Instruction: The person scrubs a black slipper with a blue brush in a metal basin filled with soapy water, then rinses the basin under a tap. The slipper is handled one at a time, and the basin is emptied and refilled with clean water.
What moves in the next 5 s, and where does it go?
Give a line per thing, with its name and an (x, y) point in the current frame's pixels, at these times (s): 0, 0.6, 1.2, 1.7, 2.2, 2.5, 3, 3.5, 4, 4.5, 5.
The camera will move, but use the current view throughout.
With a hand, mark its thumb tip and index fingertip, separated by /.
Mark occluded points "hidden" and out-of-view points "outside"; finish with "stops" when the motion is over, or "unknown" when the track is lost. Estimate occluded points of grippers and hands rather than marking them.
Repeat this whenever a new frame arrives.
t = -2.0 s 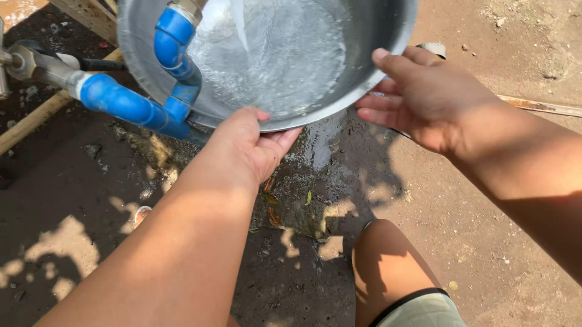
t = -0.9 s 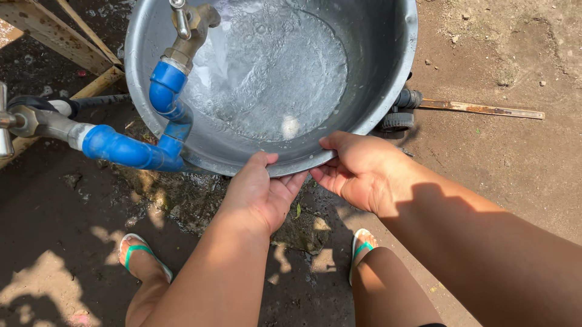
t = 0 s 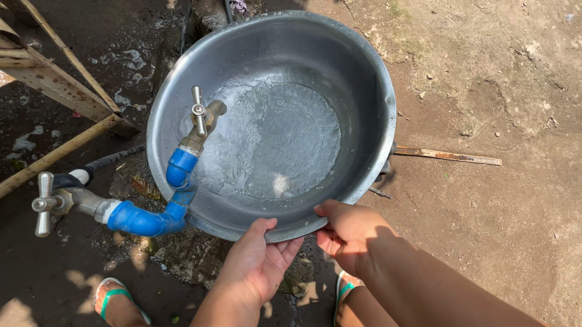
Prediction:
metal basin: (271, 127) (264, 123) (276, 134) (275, 141) (282, 137) (281, 140) (286, 145) (280, 148) (283, 150) (284, 150) (276, 147)
left hand: (271, 218)/(280, 216) (269, 216)/(277, 216) (231, 226)/(239, 245) (106, 100)/(80, 113) (154, 153)/(147, 153) (161, 160)/(162, 157) (167, 169)/(161, 161) (178, 182)/(148, 170) (183, 188)/(172, 185) (179, 187)/(173, 186) (175, 190)/(170, 194)
right hand: (320, 206)/(317, 212) (319, 201)/(319, 206) (330, 197)/(325, 198) (344, 205)/(339, 202) (347, 206)/(340, 208) (345, 213)/(339, 212) (349, 212)/(344, 213) (349, 215)/(344, 216) (352, 212)/(349, 212) (355, 213)/(349, 216) (353, 197)/(348, 201)

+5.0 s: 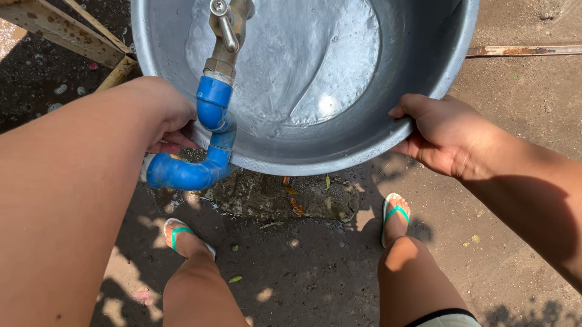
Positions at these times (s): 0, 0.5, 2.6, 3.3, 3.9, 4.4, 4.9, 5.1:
metal basin: (305, 55) (300, 55) (298, 54) (365, 53) (313, 56) (279, 58) (306, 35) (313, 33)
metal tap handle: (219, 9) (219, 9) hidden hidden outside hidden hidden hidden
left hand: (204, 117)/(201, 123) (194, 117)/(192, 120) (225, 7)/(192, 9) outside/(240, 21) (210, 24)/(185, 23) (139, 56)/(134, 71) outside/(174, 4) outside
right hand: (397, 104)/(390, 110) (396, 97)/(393, 105) (381, 106)/(373, 115) (404, 102)/(397, 112) (379, 123)/(374, 126) (381, 104)/(378, 108) (415, 48)/(409, 50) (421, 44)/(412, 47)

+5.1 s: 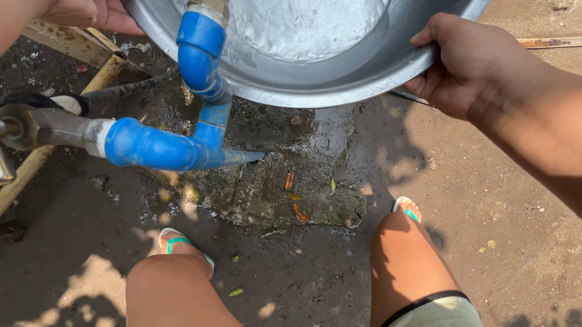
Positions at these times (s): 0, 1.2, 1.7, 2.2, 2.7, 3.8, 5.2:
metal basin: (305, 27) (365, 31) (394, 52) outside outside outside outside
left hand: outside outside/(261, 7) outside/(291, 8) outside outside outside outside
right hand: (422, 36)/(412, 39) (505, 46)/(500, 48) (521, 86)/(516, 86) (540, 61)/(542, 69) outside outside (23, 66)/(76, 14)

